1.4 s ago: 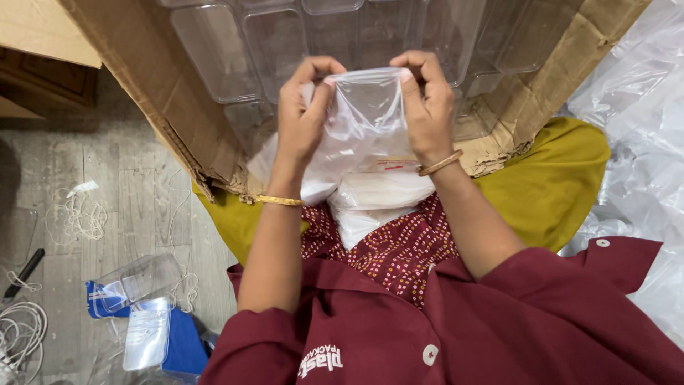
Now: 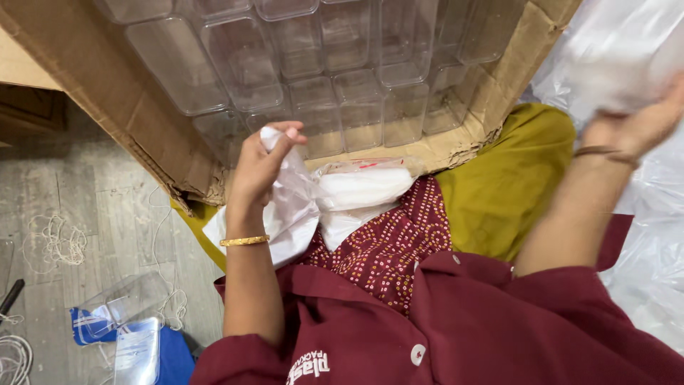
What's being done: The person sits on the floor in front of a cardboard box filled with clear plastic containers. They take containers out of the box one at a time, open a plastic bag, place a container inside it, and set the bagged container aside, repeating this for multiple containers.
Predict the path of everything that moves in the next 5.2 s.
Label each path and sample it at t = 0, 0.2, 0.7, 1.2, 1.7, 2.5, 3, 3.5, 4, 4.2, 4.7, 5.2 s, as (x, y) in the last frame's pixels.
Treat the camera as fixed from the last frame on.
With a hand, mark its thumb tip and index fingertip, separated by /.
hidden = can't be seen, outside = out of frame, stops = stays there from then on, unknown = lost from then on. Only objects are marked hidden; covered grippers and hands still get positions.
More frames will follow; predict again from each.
bunch of white plastic bags: (284, 205) (285, 200) (294, 204) (296, 208) (294, 217) (275, 184) (264, 192) (282, 196) (287, 205) (300, 210) (307, 208) (310, 207)
clear plastic container: (360, 109) (360, 109) (360, 109) (360, 109) (360, 109) (360, 109) (344, 117) (353, 136) (446, 111) (658, 39) hidden hidden
translucent plastic bag: hidden hidden hidden (314, 164) (334, 174) (354, 144) (353, 142) (362, 159) (430, 130) (654, 43) hidden hidden
left hand: (292, 130)/(300, 128) (296, 124)/(308, 124) (289, 123)/(299, 116) (296, 134)/(303, 144) (295, 126)/(302, 140) (337, 131)/(357, 118) (300, 104)/(302, 97) (303, 105)/(302, 112) (323, 117)/(329, 123) (313, 124)/(320, 126) (297, 114)/(329, 129) (264, 117)/(305, 125)
right hand: (637, 66)/(644, 51) (640, 75)/(652, 63) (313, 149)/(314, 143) (331, 129)/(326, 126) (387, 137)/(384, 150) (408, 123)/(402, 113) (359, 90)/(352, 86) (360, 95)/(349, 101) (498, 144)/(496, 81) (649, 35)/(680, 17) (398, 117)/(397, 79) (339, 144)/(333, 129)

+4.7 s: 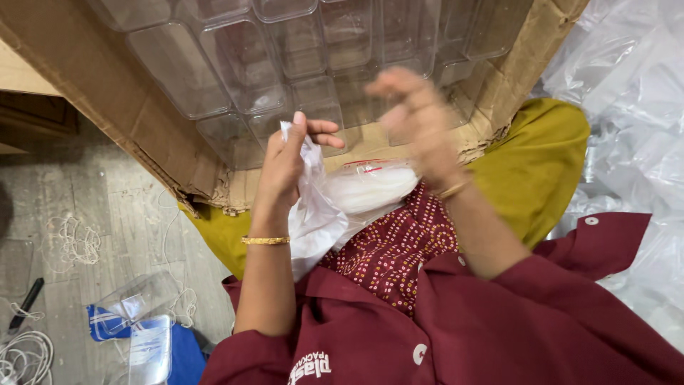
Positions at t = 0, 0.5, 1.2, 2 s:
translucent plastic bag: hidden hidden (328, 180) (331, 153)
left hand: (298, 115)/(331, 129) (264, 119)/(307, 125) (310, 134)/(307, 138) (299, 124)/(297, 97)
right hand: (399, 116)/(398, 77) (340, 144)/(335, 128) (338, 135)/(331, 129) (354, 110)/(330, 90)

